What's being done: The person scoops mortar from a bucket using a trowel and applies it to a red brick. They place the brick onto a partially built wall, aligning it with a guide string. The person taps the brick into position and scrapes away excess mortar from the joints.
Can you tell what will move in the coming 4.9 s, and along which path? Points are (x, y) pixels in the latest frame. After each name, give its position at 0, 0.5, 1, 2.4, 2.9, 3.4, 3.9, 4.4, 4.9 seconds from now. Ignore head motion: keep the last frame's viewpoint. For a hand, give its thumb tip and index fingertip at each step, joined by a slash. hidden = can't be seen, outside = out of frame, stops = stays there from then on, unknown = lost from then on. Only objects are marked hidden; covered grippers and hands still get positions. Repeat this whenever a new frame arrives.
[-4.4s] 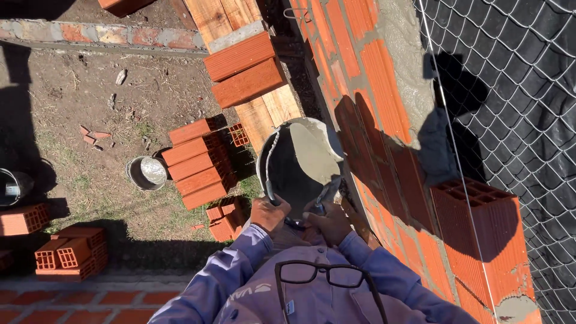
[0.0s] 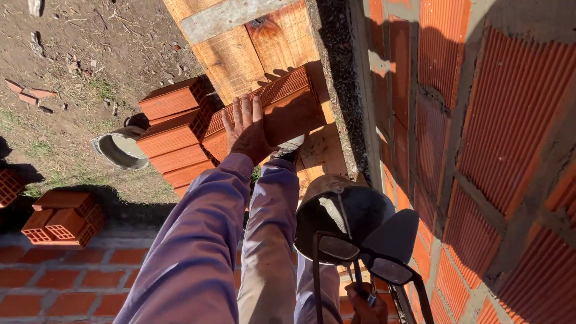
red hollow brick: (267, 114) (254, 127) (153, 227) (200, 264) (199, 204) (205, 185) (202, 181) (209, 177) (213, 173)
mortar bucket: (344, 221) (341, 200) (278, 121) (262, 101) stops
wooden-handled trowel: (387, 248) (398, 218) (316, 115) (311, 150) (282, 136) (298, 93) (280, 95) (291, 101) (273, 107)
left hand: (281, 149)/(255, 98) (261, 155)/(243, 109) (179, 248)/(111, 233) (226, 318)/(108, 254) (202, 234)/(139, 217) (227, 217)/(176, 186) (226, 213)/(170, 179) (226, 211)/(174, 181) (222, 213)/(175, 180)
right hand: (351, 288)/(350, 289) (352, 274)/(346, 278) (288, 179)/(292, 186) (263, 208)/(268, 210) (287, 187)/(303, 193) (302, 137)/(312, 121) (292, 142)/(298, 117) (297, 124)/(312, 125) (280, 122)/(286, 134)

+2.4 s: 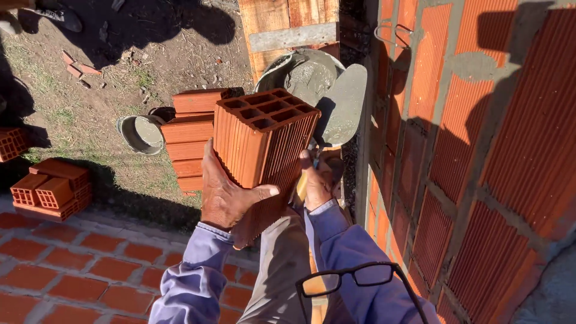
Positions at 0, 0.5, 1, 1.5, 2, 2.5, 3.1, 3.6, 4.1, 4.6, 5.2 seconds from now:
red hollow brick: (265, 153) (248, 144) (243, 145) (244, 139) (249, 139) (252, 137) (249, 139) (249, 153) (251, 154) (247, 157) (246, 150)
wooden-handled trowel: (340, 112) (311, 119) (322, 103) (311, 98) (313, 110) (302, 107) (318, 109) (289, 138) (333, 95) (301, 108) (324, 116)
left hand: (276, 187)/(207, 136) (245, 165)/(202, 144) (253, 173)/(222, 140) (256, 167)/(221, 133) (254, 168)/(222, 136) (251, 169)/(223, 135) (249, 172)/(220, 134) (246, 185)/(220, 137) (240, 192)/(216, 147) (243, 192)/(214, 150) (243, 188)/(211, 149)
right hand: (300, 145)/(299, 153) (307, 156)/(316, 166) (317, 136)/(327, 127) (311, 134)/(319, 118) (315, 128)/(324, 132) (305, 119)/(307, 130) (329, 138)/(335, 148) (309, 169)/(312, 162) (335, 120)/(341, 119) (312, 123)/(316, 130) (335, 162)/(336, 154)

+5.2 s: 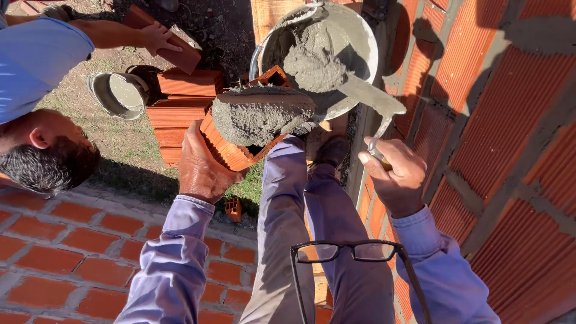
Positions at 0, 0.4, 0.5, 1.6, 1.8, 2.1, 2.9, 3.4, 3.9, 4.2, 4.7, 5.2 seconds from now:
red hollow brick: (248, 126) (249, 116) (250, 112) (252, 141) (249, 144) (253, 155) (265, 202) outside outside hidden hidden outside
wooden-handled trowel: (356, 90) (348, 191) (374, 170) (332, 105) (327, 111) (306, 102) (384, 114) (445, 199) outside outside outside outside
left hand: (242, 173)/(203, 122) (253, 170)/(197, 112) (255, 165)/(197, 110) (235, 186)/(208, 112) (234, 186)/(213, 119) (244, 192)/(225, 124) (253, 256)/(200, 182) outside unknown
right hand: (362, 150)/(365, 140) (371, 201)/(368, 204) (395, 199)/(379, 203) (373, 128)/(384, 147) (388, 136)/(401, 162) (355, 112)/(387, 120) (343, 172)/(340, 183) (378, 261)/(379, 238) outside outside outside outside

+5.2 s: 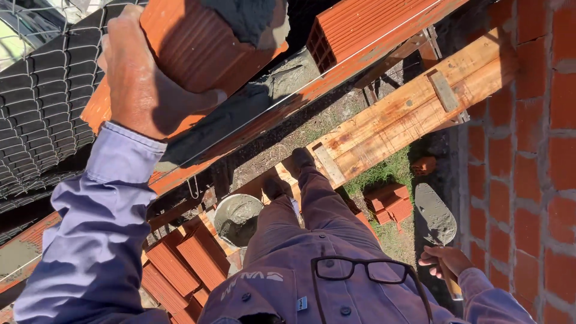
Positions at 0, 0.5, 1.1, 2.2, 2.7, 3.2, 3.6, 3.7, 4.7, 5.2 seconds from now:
red hollow brick: (193, 59) (255, 66) (270, 69) (250, 82) (251, 86) (252, 85) (255, 89) (256, 89) (257, 86) (268, 88)
wooden-handled trowel: (435, 218) (415, 257) (409, 245) (366, 119) (306, 85) (289, 73) (296, 73) (296, 70) (314, 144) (279, 129)
left hand: (223, 92)/(145, 4) (272, 95)/(229, 31) (304, 102)/(263, 39) (231, 84)/(187, 58) (230, 111)/(193, 90) (229, 110)/(193, 92) (230, 112)/(193, 94) (229, 111)/(193, 94) (232, 108)/(196, 89) (232, 108)/(206, 87)
right hand: (426, 247)/(423, 258) (404, 284)/(406, 294) (397, 272)/(398, 284) (395, 171)/(399, 184) (343, 127)/(340, 134) (324, 109)/(329, 123) (325, 98)/(331, 111) (325, 90)/(334, 107) (324, 168)/(319, 172) (276, 148)/(264, 156)

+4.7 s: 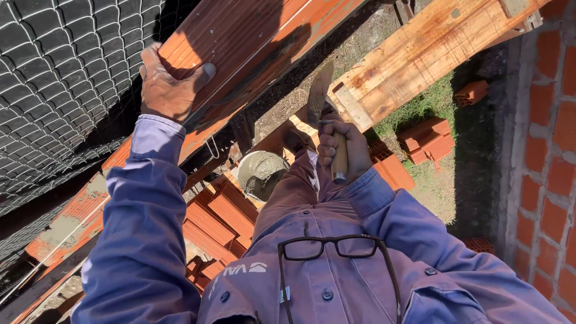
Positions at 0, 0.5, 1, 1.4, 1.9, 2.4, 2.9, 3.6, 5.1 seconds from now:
red hollow brick: (229, 31) (237, 33) (240, 27) (243, 26) (234, 35) stops
wooden-handled trowel: (320, 97) (278, 81) (299, 44) (311, 33) (310, 68) (251, 125) (260, 90) (388, 8) outside
left hand: (211, 66)/(163, 47) (210, 65)/(174, 43) (215, 61)/(173, 41) (213, 70)/(175, 44) (204, 65)/(165, 40) (194, 141)/(177, 127) (222, 168)/(208, 153) (255, 186)/(245, 175) (198, 81)/(159, 47)
right hand: (334, 126)/(329, 131) (279, 105)/(265, 117) (301, 71)/(287, 85) (317, 51)/(309, 66) (307, 112)/(304, 126) (249, 138)/(245, 148) (244, 102)/(242, 111) (371, 90)/(369, 95) (393, 16)/(409, 23)

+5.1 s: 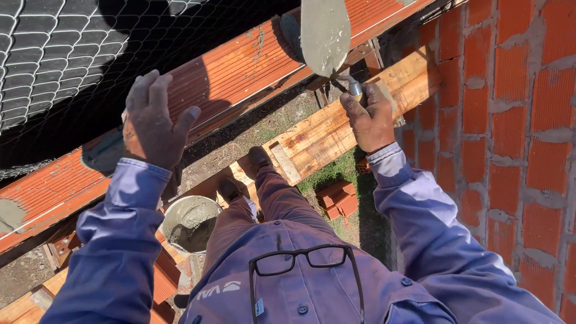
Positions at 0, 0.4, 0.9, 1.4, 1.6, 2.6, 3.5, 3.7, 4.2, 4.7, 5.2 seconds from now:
red hollow brick: (220, 76) (226, 78) (210, 83) (227, 72) (225, 73) (226, 73) (215, 91) stops
wooden-handled trowel: (325, 38) (306, 67) (274, 65) (270, 54) (309, 40) (330, 39) (263, 76) (181, 123) (263, 149) (200, 160) (231, 132)
left hand: (197, 110)/(170, 78) (216, 92)/(179, 67) (215, 94)/(185, 62) (243, 80)/(214, 46) (243, 81)/(216, 44) (242, 81)/(216, 43) (142, 67)/(109, 89) (92, 92)/(103, 127) (170, 261)/(174, 270) (171, 269)/(169, 278) (175, 264)/(169, 273)
right hand: (346, 95)/(354, 101) (340, 102)/(343, 114) (310, 82)/(312, 99) (306, 73)/(306, 88) (324, 57)/(327, 70) (346, 72)/(357, 74) (290, 104)/(298, 117) (230, 151)/(248, 153) (276, 191)/(275, 204) (206, 166)/(201, 175) (240, 133)/(235, 142)

